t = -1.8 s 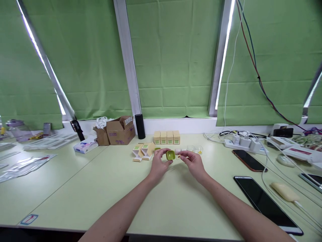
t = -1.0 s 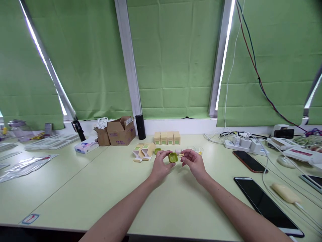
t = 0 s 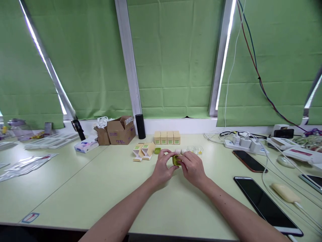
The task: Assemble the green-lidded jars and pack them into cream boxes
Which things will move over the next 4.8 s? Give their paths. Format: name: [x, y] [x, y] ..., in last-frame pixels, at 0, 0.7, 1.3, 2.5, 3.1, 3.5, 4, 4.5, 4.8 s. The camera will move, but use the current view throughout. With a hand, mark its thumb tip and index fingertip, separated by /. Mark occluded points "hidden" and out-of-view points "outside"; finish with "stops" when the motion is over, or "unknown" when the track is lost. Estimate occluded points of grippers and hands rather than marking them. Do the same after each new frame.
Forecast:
left hand: [176, 166]/[178, 156] [177, 167]/[179, 156] [176, 166]/[178, 155] [174, 157]/[174, 157] stops
right hand: [181, 159]/[178, 160] [182, 160]/[178, 163] [182, 161]/[177, 162] [182, 160]/[178, 152] stops

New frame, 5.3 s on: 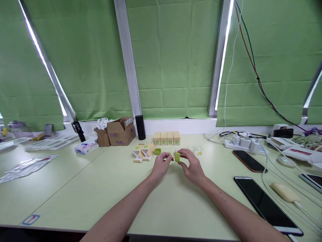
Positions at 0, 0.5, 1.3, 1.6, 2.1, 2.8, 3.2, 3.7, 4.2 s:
green jar lid: [177, 157] [178, 156] [176, 158] [176, 157] [176, 157] [176, 156] [179, 153] [177, 161] [169, 153]
left hand: [172, 156]/[172, 159] [170, 160]/[171, 152] [174, 162]/[176, 154] [174, 162]/[175, 153] [173, 162]/[175, 153] [173, 162]/[175, 152] [172, 163]/[173, 150] [174, 164]/[180, 156] [170, 158]/[168, 149]
right hand: [181, 161]/[177, 152] [182, 161]/[177, 152] [181, 162]/[174, 158] [181, 162]/[174, 158] [181, 161]/[174, 158] [181, 161]/[174, 160] [182, 155]/[181, 153] [181, 154]/[180, 161] [188, 154]/[187, 153]

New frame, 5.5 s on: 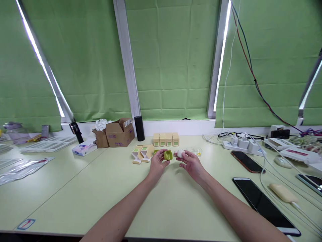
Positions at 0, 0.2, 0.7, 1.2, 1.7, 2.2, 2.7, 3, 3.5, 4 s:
green jar lid: [168, 155] [169, 156] [169, 156] [171, 157] [172, 159] [174, 160] [174, 159] [174, 157] [172, 156] [173, 159]
white lid insert: [180, 153] [181, 154] [182, 156] [179, 156] [178, 158] [178, 159] [178, 158] [178, 157] [176, 157] [176, 160]
left hand: [171, 162]/[168, 152] [172, 162]/[168, 152] [171, 163]/[169, 152] [172, 164]/[172, 153] [173, 165]/[174, 154] [175, 167]/[175, 155] [176, 164]/[176, 153] [177, 163]/[175, 150] [176, 159]/[174, 150] [177, 161]/[179, 154]
right hand: [182, 154]/[180, 153] [181, 156]/[181, 152] [180, 161]/[180, 155] [178, 156]/[178, 155] [178, 157]/[175, 158] [177, 157]/[175, 158] [177, 157]/[175, 156] [177, 156]/[177, 158] [177, 161]/[177, 155] [179, 164]/[173, 156]

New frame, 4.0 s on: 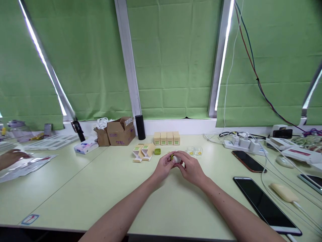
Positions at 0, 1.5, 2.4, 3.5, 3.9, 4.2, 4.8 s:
green jar lid: [173, 158] [172, 159] [174, 156] [175, 158] [169, 152] [168, 151] [165, 149]
small gold ring fitting: hidden hidden [170, 160] [171, 159] [163, 156] [163, 157] hidden
white lid insert: [176, 159] [175, 159] [177, 154] [174, 151] [173, 150] [171, 150] [169, 152]
small clear jar: [198, 152] [198, 152] [198, 152] [198, 152] [198, 152] [199, 152] [183, 152]
left hand: [177, 159]/[179, 152] [179, 160]/[178, 153] [177, 161]/[174, 151] [174, 162]/[175, 153] [170, 155]/[169, 149] [171, 154]/[168, 150] [167, 150]/[166, 151]
right hand: [179, 163]/[173, 155] [179, 163]/[172, 157] [178, 161]/[177, 152] [181, 152]/[179, 157] [199, 151]/[197, 147] [203, 154]/[200, 153] [187, 150]/[189, 147]

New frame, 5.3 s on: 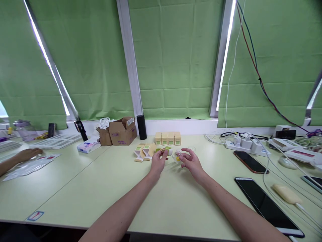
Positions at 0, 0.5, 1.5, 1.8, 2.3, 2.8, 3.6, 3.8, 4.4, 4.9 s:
green jar lid: [167, 149] [170, 153] [173, 156] [174, 157] [176, 155] [177, 154] [180, 153] [178, 156] [175, 161] [175, 163]
small gold ring fitting: hidden hidden [171, 154] [173, 153] [176, 151] [177, 150] [179, 149] [177, 153] hidden hidden
small clear jar: [179, 157] [177, 159] [176, 160] [176, 162] [177, 160] [178, 158] [180, 158] [178, 160] [175, 166] [176, 168]
left hand: [168, 150]/[169, 153] [172, 153]/[172, 156] [176, 157]/[176, 157] [177, 157]/[176, 154] [178, 160]/[174, 152] [175, 157]/[174, 151] [176, 161]/[175, 153] [177, 164]/[175, 152] [176, 166]/[177, 158] [157, 154]/[156, 150]
right hand: [180, 156]/[182, 151] [177, 159]/[180, 152] [175, 163]/[178, 153] [175, 164]/[177, 153] [178, 158]/[179, 153] [182, 155]/[181, 152] [182, 156]/[186, 150] [179, 161]/[183, 150] [183, 160]/[186, 150] [184, 156]/[187, 150]

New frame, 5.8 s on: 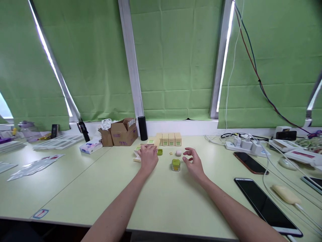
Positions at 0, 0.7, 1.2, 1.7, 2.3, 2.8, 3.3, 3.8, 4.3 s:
cream packaging box: [153, 143] [181, 148] [184, 148] [173, 157] [173, 158] [167, 146] [172, 153] [175, 154] [175, 153]
left hand: [157, 149]/[160, 149] [176, 165]/[183, 162] [175, 158]/[172, 148] [177, 164]/[171, 151] [175, 162]/[171, 152] [171, 154]/[168, 149] [171, 153]/[173, 149] [170, 152]/[168, 145] [176, 159]/[172, 146]
right hand: [183, 156]/[185, 150] [182, 152]/[182, 148] [185, 155]/[186, 149] [185, 162]/[178, 152] [187, 159]/[183, 151] [185, 158]/[183, 150] [182, 161]/[179, 150] stops

